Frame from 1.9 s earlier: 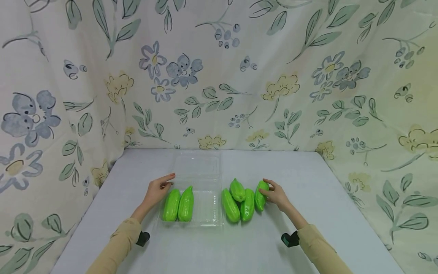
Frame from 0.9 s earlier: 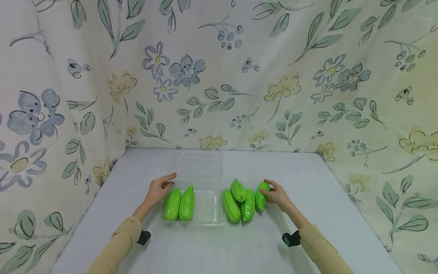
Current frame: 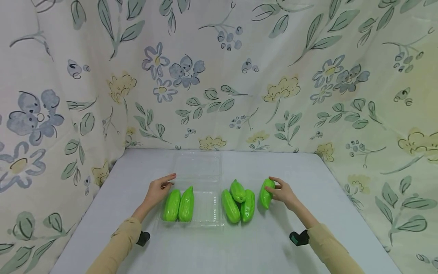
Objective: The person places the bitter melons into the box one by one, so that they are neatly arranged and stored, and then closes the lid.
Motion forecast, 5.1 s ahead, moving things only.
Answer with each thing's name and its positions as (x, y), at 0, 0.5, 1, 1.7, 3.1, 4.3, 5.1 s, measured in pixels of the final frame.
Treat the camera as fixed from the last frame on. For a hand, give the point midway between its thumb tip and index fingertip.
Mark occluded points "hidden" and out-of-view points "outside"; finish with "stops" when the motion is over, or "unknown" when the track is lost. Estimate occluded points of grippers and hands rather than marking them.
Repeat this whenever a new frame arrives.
green bitter melon: (266, 193) (266, 190) (263, 190) (259, 188) (238, 185) (218, 192) (208, 198)
right hand: (268, 185) (267, 181) (265, 180) (263, 178) (241, 174) (219, 181) (210, 186)

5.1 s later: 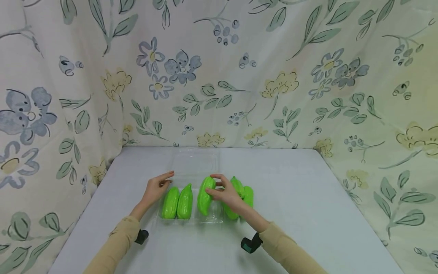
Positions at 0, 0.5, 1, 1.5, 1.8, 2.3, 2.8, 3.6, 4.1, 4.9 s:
green bitter melon: (206, 196) (204, 198) (202, 199) (201, 199) (201, 199) stops
right hand: (208, 183) (206, 185) (202, 188) (201, 188) (200, 189) (199, 190) stops

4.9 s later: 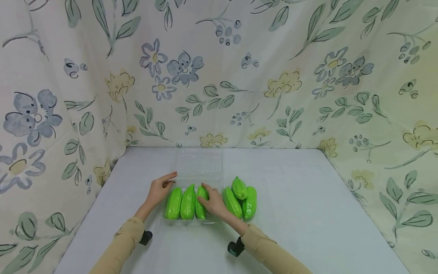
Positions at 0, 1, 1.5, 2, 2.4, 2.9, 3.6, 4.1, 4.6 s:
right hand: (199, 192) (201, 191) (206, 190) (214, 188) (223, 182) (240, 175) (258, 173) (255, 182) (250, 191)

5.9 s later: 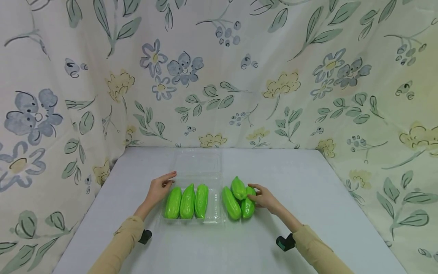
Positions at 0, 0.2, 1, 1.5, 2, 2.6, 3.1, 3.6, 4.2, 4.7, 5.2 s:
green bitter melon: (248, 203) (248, 203) (248, 203) (251, 207) (255, 205) (257, 200) (258, 195) (258, 189) (256, 184) (252, 181) (244, 179)
right hand: (249, 192) (249, 193) (249, 193) (251, 196) (256, 195) (258, 189) (258, 184) (260, 179) (260, 174) (258, 171) (249, 169)

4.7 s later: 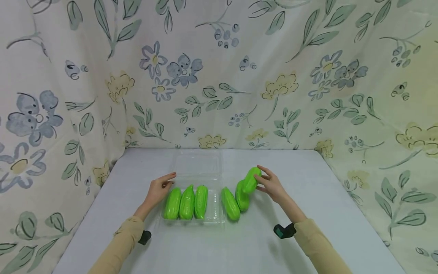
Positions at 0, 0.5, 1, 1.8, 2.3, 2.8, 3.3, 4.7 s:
green bitter melon: (251, 180) (243, 178) (236, 177) (225, 180) (220, 182) (215, 184) (212, 187) (213, 198)
right hand: (257, 171) (248, 169) (241, 168) (229, 170) (223, 171) (217, 173) (214, 175) (209, 190)

